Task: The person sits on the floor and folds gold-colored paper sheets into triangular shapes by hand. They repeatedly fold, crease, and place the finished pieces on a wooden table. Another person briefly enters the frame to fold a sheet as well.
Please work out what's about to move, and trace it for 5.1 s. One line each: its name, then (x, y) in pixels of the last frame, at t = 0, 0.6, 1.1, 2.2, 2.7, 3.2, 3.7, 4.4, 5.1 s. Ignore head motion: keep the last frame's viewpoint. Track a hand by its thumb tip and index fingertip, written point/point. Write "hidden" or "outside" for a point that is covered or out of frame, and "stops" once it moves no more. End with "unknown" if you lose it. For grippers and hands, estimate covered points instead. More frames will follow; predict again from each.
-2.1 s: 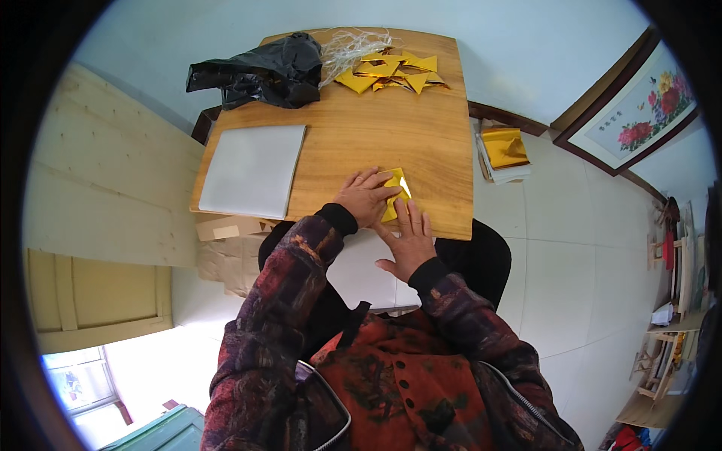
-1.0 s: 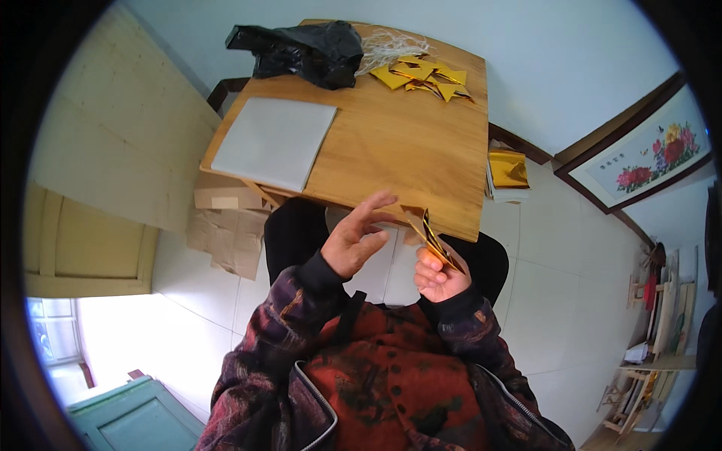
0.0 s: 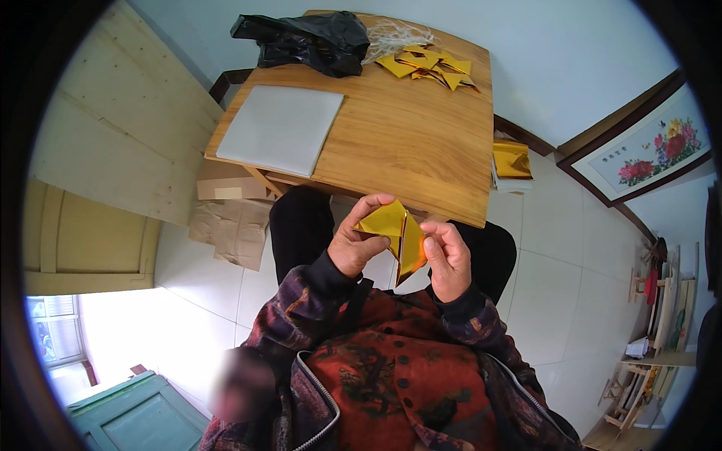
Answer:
folded gold paper piece: (397, 235) (396, 238) (396, 238) (409, 172) (414, 179) (415, 181) (423, 176) (421, 174) (408, 178)
left hand: (388, 244)/(391, 198) (388, 232)/(391, 206) (390, 229)/(392, 210) (391, 178)/(391, 158) (409, 196)/(413, 165) (410, 205)/(413, 170) (410, 201)/(412, 169) (410, 201)/(412, 169) (388, 208)/(397, 171)
right hand: (426, 240)/(421, 230) (421, 249)/(424, 255) (409, 251)/(420, 254) (428, 169)/(433, 157) (403, 214)/(425, 168) (405, 214)/(426, 164) (430, 232)/(455, 183) (409, 225)/(436, 177) (403, 217)/(421, 167)

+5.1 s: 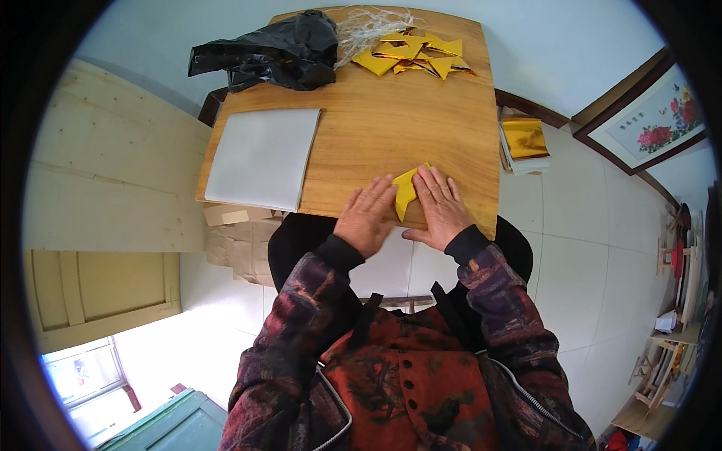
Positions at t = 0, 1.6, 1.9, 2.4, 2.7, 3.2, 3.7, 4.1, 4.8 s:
folded gold paper piece: (406, 189) (418, 177) (421, 175) (417, 176) (420, 177) (420, 179) (420, 179) (412, 186) (405, 189)
left hand: (388, 226)/(392, 185) (396, 222)/(407, 180) stops
right hand: (406, 233)/(418, 176) (416, 232)/(425, 165) (440, 240)/(468, 185) (412, 238)/(436, 183) (421, 224)/(444, 181) (441, 216)/(447, 188) (439, 213)/(445, 184) (401, 214)/(414, 173) unknown

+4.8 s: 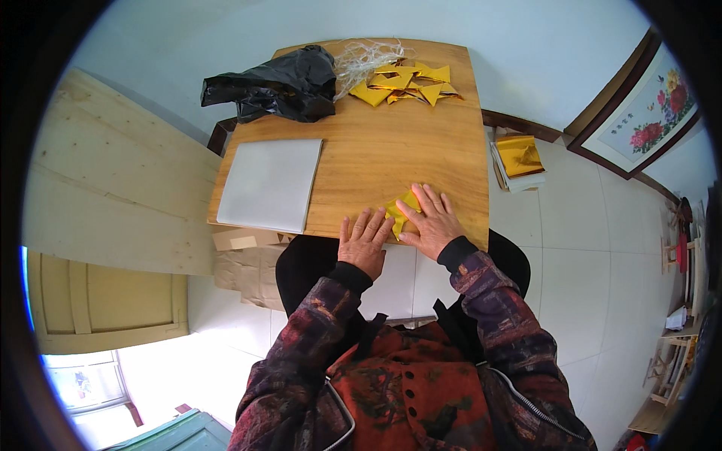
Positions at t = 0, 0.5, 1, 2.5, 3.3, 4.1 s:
folded gold paper piece: (403, 211) (409, 207) (403, 211) (405, 202) (391, 126) (381, 82)
left hand: (380, 253)/(390, 219) (398, 260)/(400, 211) (383, 247)/(390, 216) (393, 253)/(388, 205) (366, 140)/(373, 130) (303, 237)/(280, 207)

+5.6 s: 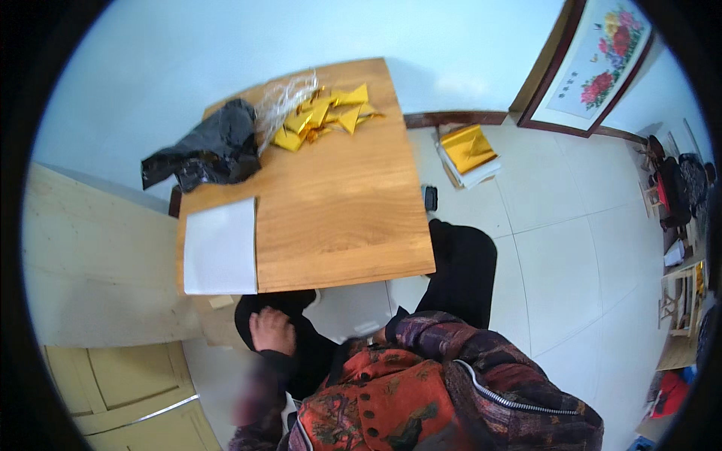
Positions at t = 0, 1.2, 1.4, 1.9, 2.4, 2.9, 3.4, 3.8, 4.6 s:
left hand: (292, 327)/(288, 320) (355, 344)/(354, 335) (356, 347)/(353, 344) (373, 329)/(369, 328) (356, 327)/(356, 321) (271, 306)/(241, 284) (264, 297)/(245, 275) (257, 292)/(249, 280) (253, 266)/(253, 265)
right hand: (377, 348)/(376, 347) (391, 347)/(392, 348) (391, 348)/(392, 348) (408, 336)/(410, 336) (372, 332)/(372, 327) (347, 251)/(346, 245) (348, 262)/(344, 257) (346, 261)/(342, 258) (341, 261)/(339, 255)

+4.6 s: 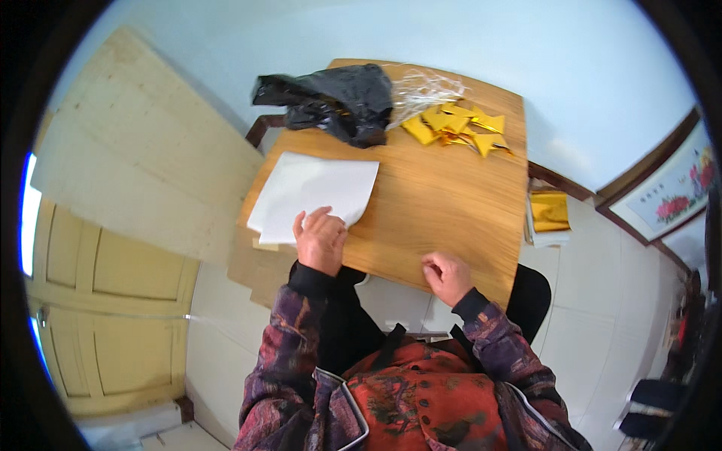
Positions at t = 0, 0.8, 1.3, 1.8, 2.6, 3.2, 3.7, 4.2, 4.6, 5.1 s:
gold foil sheet with white back: (319, 197) (432, 241) (433, 235) (437, 241) (431, 241) (431, 241) (431, 241) (431, 241) (434, 243) (441, 253)
left hand: (341, 234)/(343, 234) (422, 283)/(433, 275) (420, 273)/(421, 268) (424, 302)/(434, 281) (357, 320)/(354, 302) (312, 314)/(305, 323) (304, 335)/(299, 342) (375, 296)/(383, 270) (372, 278)/(386, 265) (378, 276)/(382, 273)
right hand: (426, 267)/(427, 262) (475, 264)/(479, 279) (517, 278)/(522, 272) (505, 348)/(531, 338) (493, 353)/(501, 349) (456, 336)/(457, 334) (448, 333)/(451, 331) (462, 311)/(469, 276) (472, 309)/(475, 287) (484, 298)/(485, 296)

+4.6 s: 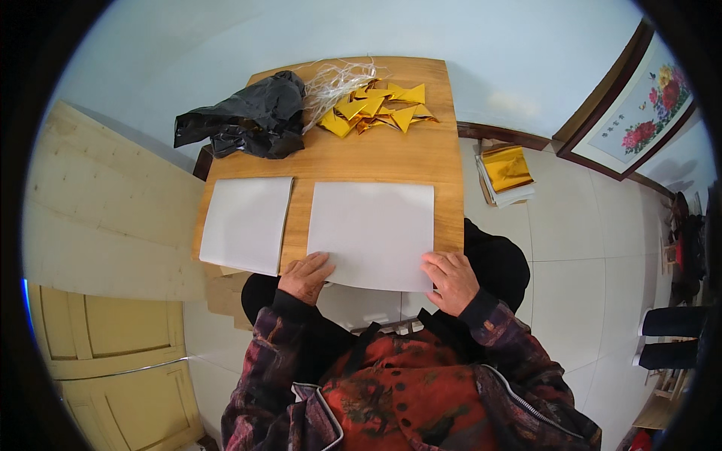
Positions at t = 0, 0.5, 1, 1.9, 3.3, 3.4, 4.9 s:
left hand: (322, 281)/(331, 267) (324, 279)/(327, 276) (312, 243)/(311, 250) (317, 234)/(312, 241) (307, 239)/(301, 237) (306, 239)/(301, 238) (317, 238)/(312, 236)
right hand: (431, 291)/(425, 268) (437, 277)/(438, 275) (437, 238)/(444, 245) (442, 243)/(439, 237) (435, 246)/(435, 233) (435, 245)/(434, 233) (446, 242)/(441, 232)

